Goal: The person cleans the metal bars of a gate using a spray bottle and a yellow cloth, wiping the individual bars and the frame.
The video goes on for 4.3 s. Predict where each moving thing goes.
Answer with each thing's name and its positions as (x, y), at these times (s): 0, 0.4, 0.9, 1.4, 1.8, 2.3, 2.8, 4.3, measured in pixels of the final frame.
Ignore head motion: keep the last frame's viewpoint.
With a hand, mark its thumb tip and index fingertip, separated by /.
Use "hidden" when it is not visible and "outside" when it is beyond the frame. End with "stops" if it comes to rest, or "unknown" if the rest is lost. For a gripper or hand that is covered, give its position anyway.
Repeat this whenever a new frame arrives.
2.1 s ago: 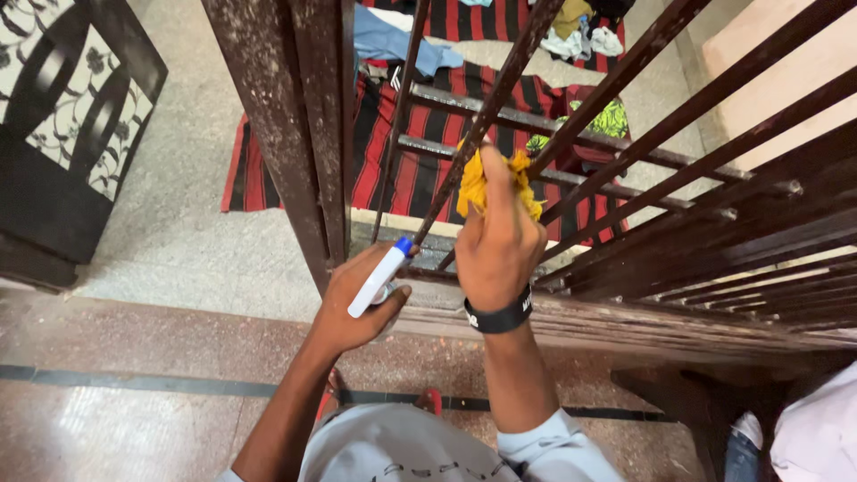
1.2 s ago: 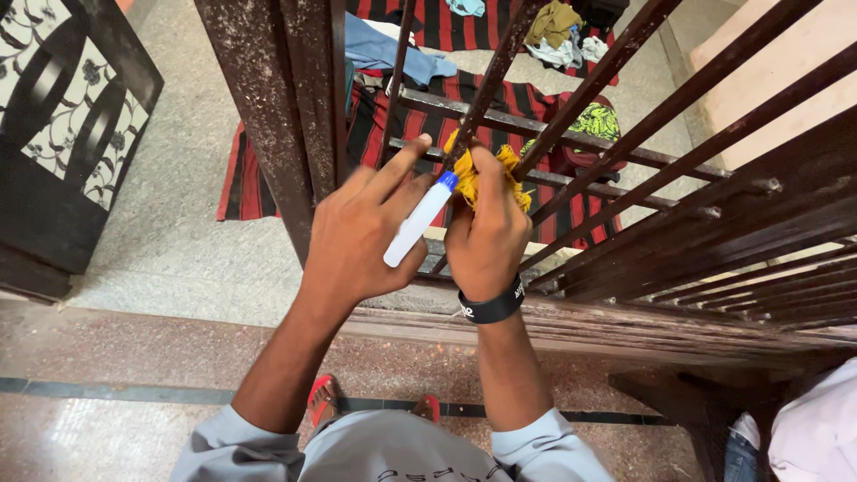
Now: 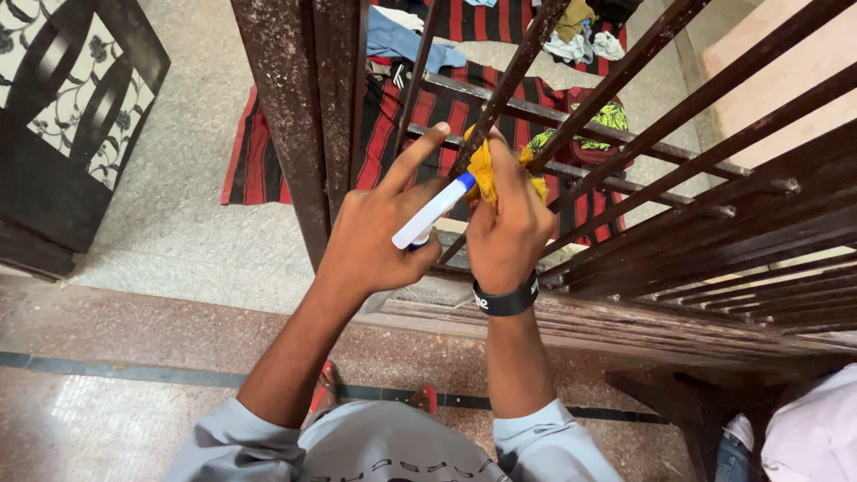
clear spray bottle with white and blue nozzle: (427, 218) (442, 231) (443, 302) (445, 261) (456, 241) stops
yellow cloth: (493, 171) (499, 177) (471, 232) (554, 185) (547, 190) (538, 194) (556, 175) (500, 225)
left hand: (427, 232)/(446, 187) (433, 246)/(424, 232) (431, 319)/(446, 295) (443, 265)/(437, 250) (443, 253)/(435, 245) (450, 250)/(446, 239) (445, 242)/(436, 236) (449, 240)/(440, 236)
right hand: (496, 186)/(497, 136) (498, 181)/(502, 148) (455, 230)/(450, 207) (538, 174)/(568, 148) (542, 175)/(570, 158) (533, 180)/(564, 173) (544, 163)/(572, 169) (494, 211)/(512, 209)

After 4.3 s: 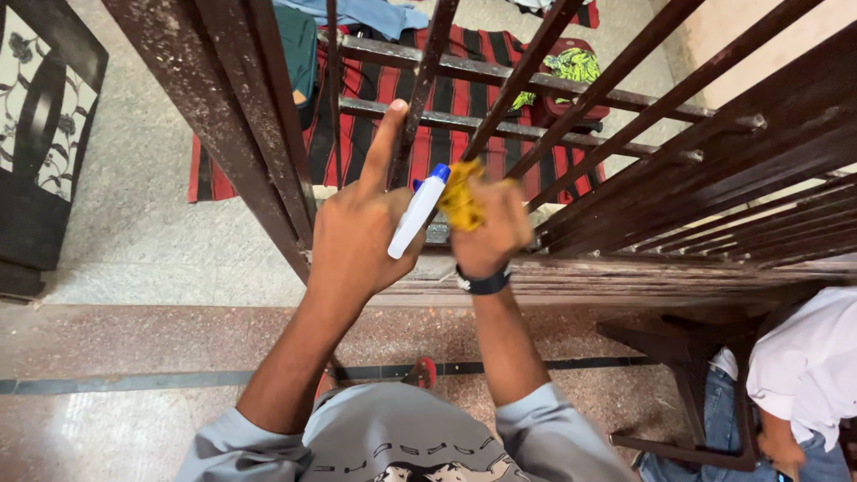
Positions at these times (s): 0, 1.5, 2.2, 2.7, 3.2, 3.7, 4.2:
clear spray bottle with white and blue nozzle: (416, 216) (402, 224) (404, 210) (411, 200) (392, 189) (392, 189) (373, 282)
yellow cloth: (463, 195) (450, 200) (488, 208) (509, 170) (453, 248) (443, 244) (445, 232)
left hand: (409, 220)/(399, 217) (414, 226)/(407, 211) (415, 211)/(405, 196) (424, 202)/(408, 190) (402, 188)/(389, 167) (403, 178)/(392, 166) (405, 267)/(396, 258)
right hand: (456, 182)/(474, 177) (447, 194)/(465, 180) (484, 196)/(502, 185) (497, 171)/(525, 159) (456, 256)/(456, 237) (450, 244)/(443, 220) (447, 248)/(455, 219)

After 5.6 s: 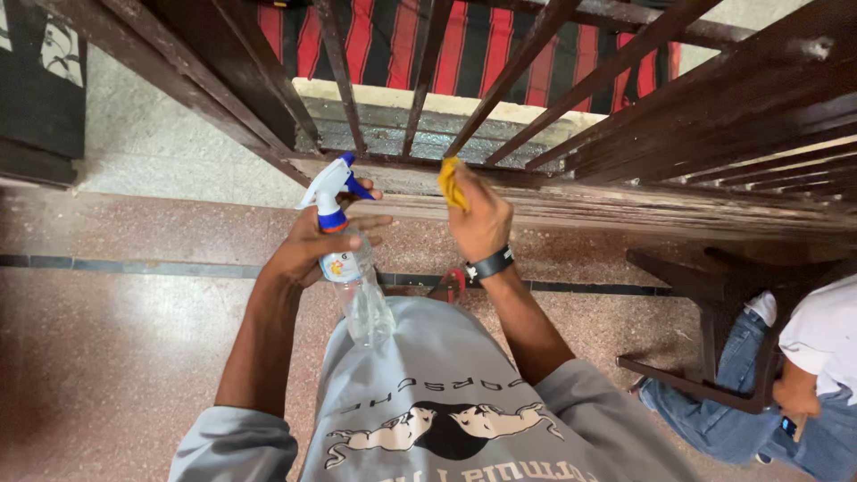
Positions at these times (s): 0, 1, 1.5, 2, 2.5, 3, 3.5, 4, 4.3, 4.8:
clear spray bottle with white and blue nozzle: (344, 254) (336, 247) (342, 242) (335, 244) (329, 243) (317, 242) stops
yellow cloth: (451, 182) (429, 173) (404, 177) (411, 161) (405, 168) (397, 183) (376, 148) (367, 149) (388, 186) (414, 174)
left hand: (362, 242)/(366, 185) (359, 249)/(366, 207) (361, 252)/(368, 208) (346, 263)/(356, 209) (342, 261)/(353, 209) (332, 259)/(337, 203) (330, 259)/(335, 202) (336, 261)/(341, 204) (328, 261)/(331, 204) (330, 263)/(338, 210)
right hand: (459, 192)/(456, 163) (446, 201)/(437, 151) (413, 195)/(411, 153) (410, 189)/(410, 155) (410, 199)/(402, 153) (412, 201)/(403, 166) (385, 167)/(377, 129) (383, 173)/(370, 125) (401, 203)/(387, 169) (399, 186)/(419, 152)

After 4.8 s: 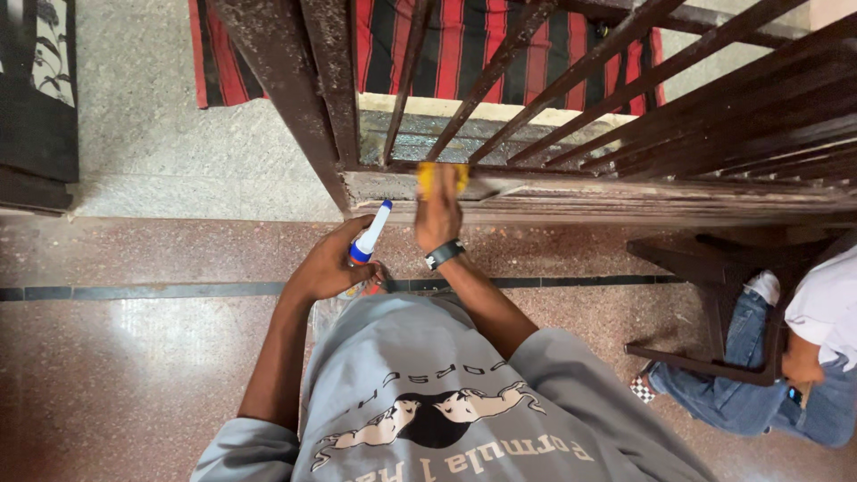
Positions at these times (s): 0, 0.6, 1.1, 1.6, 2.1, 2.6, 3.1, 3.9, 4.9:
clear spray bottle with white and blue nozzle: (360, 252) (347, 256) (372, 249) (370, 247) (390, 229) (396, 230) (398, 238) (398, 238) (407, 240)
yellow cloth: (441, 178) (500, 190) (434, 190) (580, 189) (576, 179) (543, 176) (564, 169) (678, 90) (607, 143)
left hand: (371, 270)/(374, 218) (362, 272)/(360, 222) (386, 268)/(387, 215) (387, 264)/(388, 213) (402, 250)/(414, 199) (405, 253)/(419, 203) (409, 261)/(420, 210) (410, 258)/(421, 211) (421, 259)/(431, 206)
right hand: (426, 191)/(445, 156) (487, 194)/(513, 176) (429, 189)/(443, 183) (573, 184)/(589, 184) (565, 171)/(585, 170) (537, 180)/(558, 174) (556, 167)/(588, 165) (666, 105)/(700, 99) (595, 160)/(601, 143)

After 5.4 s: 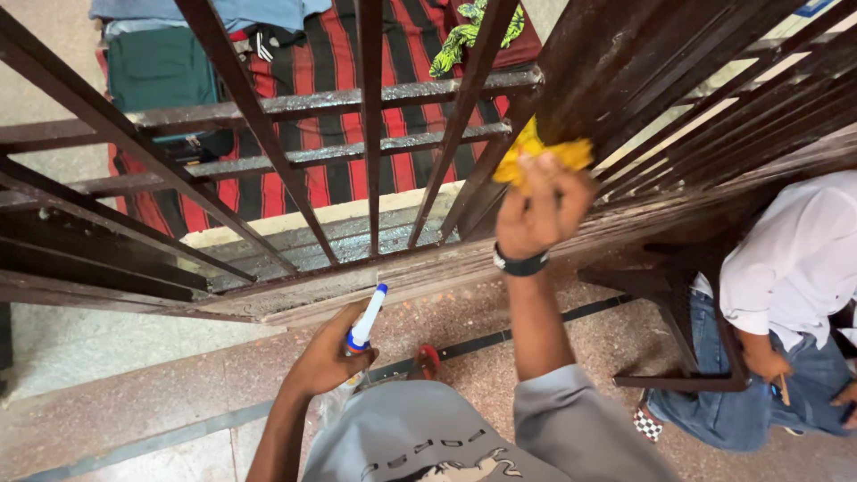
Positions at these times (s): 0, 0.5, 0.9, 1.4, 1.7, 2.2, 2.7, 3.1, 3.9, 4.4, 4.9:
clear spray bottle with white and blue nozzle: (358, 341) (373, 323) (372, 304) (403, 307) (400, 288) (380, 291) (368, 307) (373, 320) (361, 318) (366, 317) (360, 322)
yellow cloth: (538, 154) (552, 135) (508, 183) (486, 208) (533, 150) (505, 190) (499, 193) (560, 114) (564, 141) (561, 143) (490, 201)
left hand: (372, 355)/(371, 300) (390, 337)/(392, 273) (394, 318)/(393, 256) (409, 326)/(411, 281) (419, 297)/(413, 245) (402, 299)/(396, 255) (394, 318)/(385, 269) (400, 328)/(396, 278) (390, 326)/(388, 275) (398, 321)/(392, 270) (393, 319)/(382, 274)
right hand: (529, 174)/(526, 161) (547, 144)/(544, 136) (501, 187)/(503, 182) (484, 213)/(484, 203) (522, 166)/(522, 161) (503, 195)/(508, 189) (491, 200)/(496, 195) (544, 148)/(554, 123) (566, 150)/(581, 143) (584, 169)/(593, 143) (487, 211)/(490, 205)

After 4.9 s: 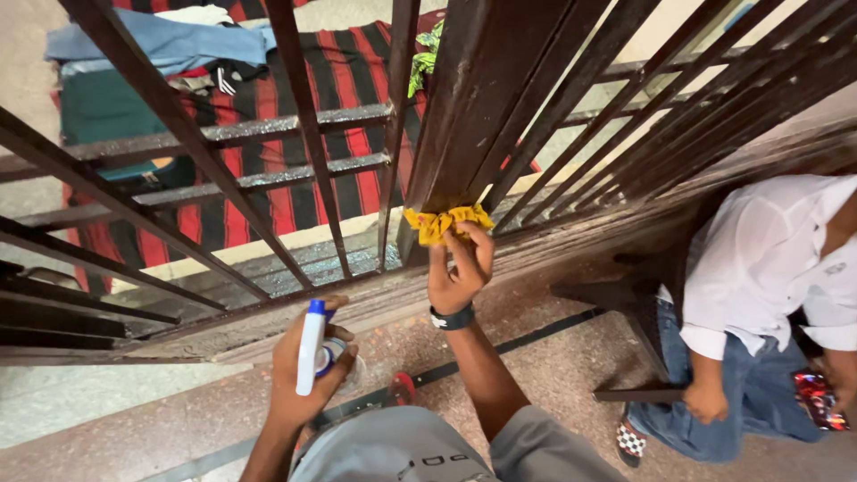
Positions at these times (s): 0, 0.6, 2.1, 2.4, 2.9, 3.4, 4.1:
clear spray bottle with white and blue nozzle: (317, 355) (318, 362) (326, 366) (336, 361) (329, 372) (332, 370) (322, 369)
yellow cloth: (446, 222) (449, 213) (436, 228) (425, 221) (422, 206) (435, 149) (431, 137)
left hand: (352, 349)/(338, 303) (355, 355)/(340, 305) (361, 369)/(357, 317) (368, 367)/(363, 314) (360, 371)/(349, 322) (363, 371)/(352, 320) (355, 370)/(341, 320)
right hand: (444, 233)/(446, 227) (446, 221)/(457, 215) (421, 236)/(433, 230) (420, 229)/(434, 221) (407, 210)/(431, 202) (435, 153)/(456, 153) (440, 133)/(461, 146)

